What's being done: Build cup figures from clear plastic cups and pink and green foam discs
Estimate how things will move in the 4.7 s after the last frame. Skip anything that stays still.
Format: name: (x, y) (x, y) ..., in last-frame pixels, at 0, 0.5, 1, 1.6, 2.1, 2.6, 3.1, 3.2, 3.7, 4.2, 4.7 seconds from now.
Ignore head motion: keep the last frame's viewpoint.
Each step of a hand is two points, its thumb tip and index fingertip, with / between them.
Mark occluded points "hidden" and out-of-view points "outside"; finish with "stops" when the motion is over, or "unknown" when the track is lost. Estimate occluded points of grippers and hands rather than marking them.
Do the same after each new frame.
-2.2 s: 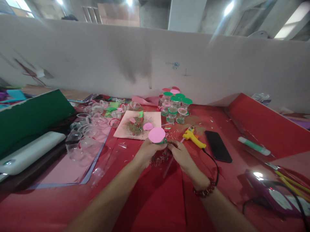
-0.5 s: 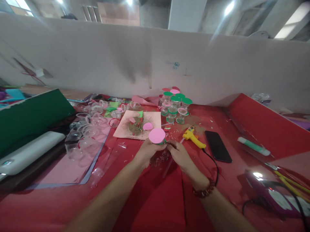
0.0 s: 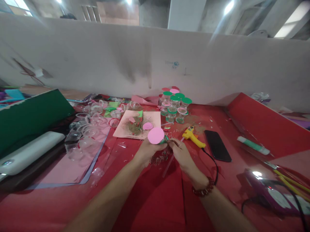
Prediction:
cup figure with pink top and green base: (157, 138) (161, 140) (166, 134) (169, 136) (168, 133) (172, 134) (180, 129) (178, 130) (167, 135) (162, 133) (161, 132)
left hand: (169, 145)/(166, 138) (171, 148)/(168, 140) (171, 145)/(169, 134) (172, 147)/(172, 138) (166, 142)/(164, 133) (167, 140)/(162, 145) (164, 139)/(160, 141) (165, 142)/(161, 135) (171, 144)/(166, 132) (170, 141)/(165, 135) (168, 139)/(163, 132)
right hand: (168, 142)/(167, 147) (170, 140)/(169, 147) (173, 138)/(170, 141) (174, 137)/(172, 141) (172, 136)/(172, 142) (175, 135)/(176, 141) (180, 133)/(180, 138) (179, 133)/(180, 139) (172, 137)/(172, 141) (173, 137)/(173, 138) (177, 136)/(175, 136)

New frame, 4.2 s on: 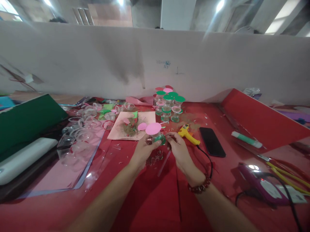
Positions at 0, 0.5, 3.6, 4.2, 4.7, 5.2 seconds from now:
cup figure with pink top and green base: (155, 133) (153, 132) (175, 120) stops
right hand: (167, 136)/(166, 137) (170, 135)/(169, 135) (155, 150)/(154, 151) (155, 152)/(154, 152) stops

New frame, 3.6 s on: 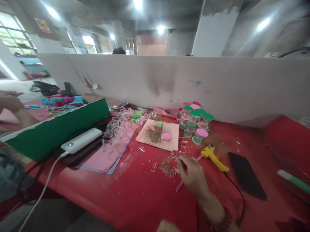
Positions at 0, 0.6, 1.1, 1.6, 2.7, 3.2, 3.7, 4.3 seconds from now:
right hand: (178, 160)/(176, 161) (178, 162)/(176, 162) (177, 164)/(176, 162) (177, 163)/(176, 162) (183, 154)/(179, 152) (180, 156)/(179, 154) (182, 156)/(182, 158) (186, 152)/(189, 156)

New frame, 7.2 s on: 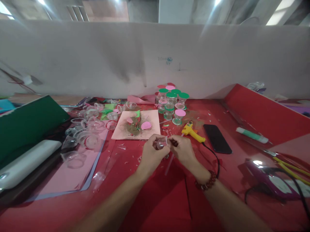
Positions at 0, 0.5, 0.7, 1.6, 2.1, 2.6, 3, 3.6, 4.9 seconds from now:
left hand: (170, 147)/(166, 140) (169, 145)/(167, 138) (169, 144)/(166, 138) (171, 150)/(167, 141) (161, 137)/(163, 135) (154, 132)/(159, 133) (156, 133)/(159, 133) (167, 140)/(165, 137) (159, 134)/(160, 137)
right hand: (169, 144)/(168, 147) (169, 140)/(167, 143) (168, 141)/(165, 141) (169, 138)/(168, 140) (174, 132)/(173, 137) (168, 138)/(166, 138) (168, 138)/(166, 137) (169, 142)/(167, 143) (168, 140)/(166, 142)

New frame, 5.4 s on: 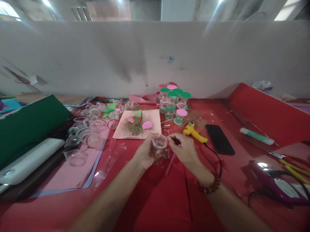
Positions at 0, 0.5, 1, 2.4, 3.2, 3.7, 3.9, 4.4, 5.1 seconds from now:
clear plastic cup: (159, 143) (159, 143) (159, 143) (164, 137) (162, 137) (163, 147) (164, 149) stops
left hand: (158, 135)/(162, 138) (160, 136)/(163, 141) (158, 132)/(161, 137) (169, 144)/(166, 131) (160, 133)/(164, 132) (162, 133)/(165, 145) (163, 136)/(164, 147) stops
right hand: (170, 140)/(166, 142) (171, 139)/(168, 141) (172, 137)/(171, 141) (171, 137)/(168, 139) (164, 143)/(161, 142) (167, 142)/(163, 137) (167, 143)/(162, 139) stops

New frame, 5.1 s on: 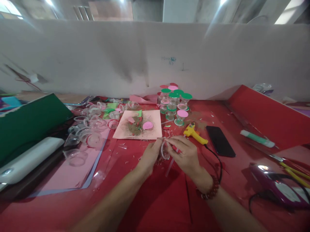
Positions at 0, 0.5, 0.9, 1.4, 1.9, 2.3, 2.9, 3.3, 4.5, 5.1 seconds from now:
left hand: (164, 139)/(165, 150) (164, 139)/(164, 150) (163, 139)/(166, 149) (158, 136)/(162, 145) (159, 136)/(163, 145) (160, 136)/(164, 147) (171, 143)/(171, 144) (173, 144)/(170, 147) (170, 142)/(167, 146) (170, 143)/(166, 148)
right hand: (170, 144)/(164, 141) (170, 143)/(165, 143) (171, 141)/(167, 141) (179, 132)/(177, 135) (171, 138)/(169, 137) (168, 142)/(166, 140) (170, 143)/(168, 142) (170, 144)/(168, 144) (169, 143)/(167, 142) (171, 141)/(169, 146)

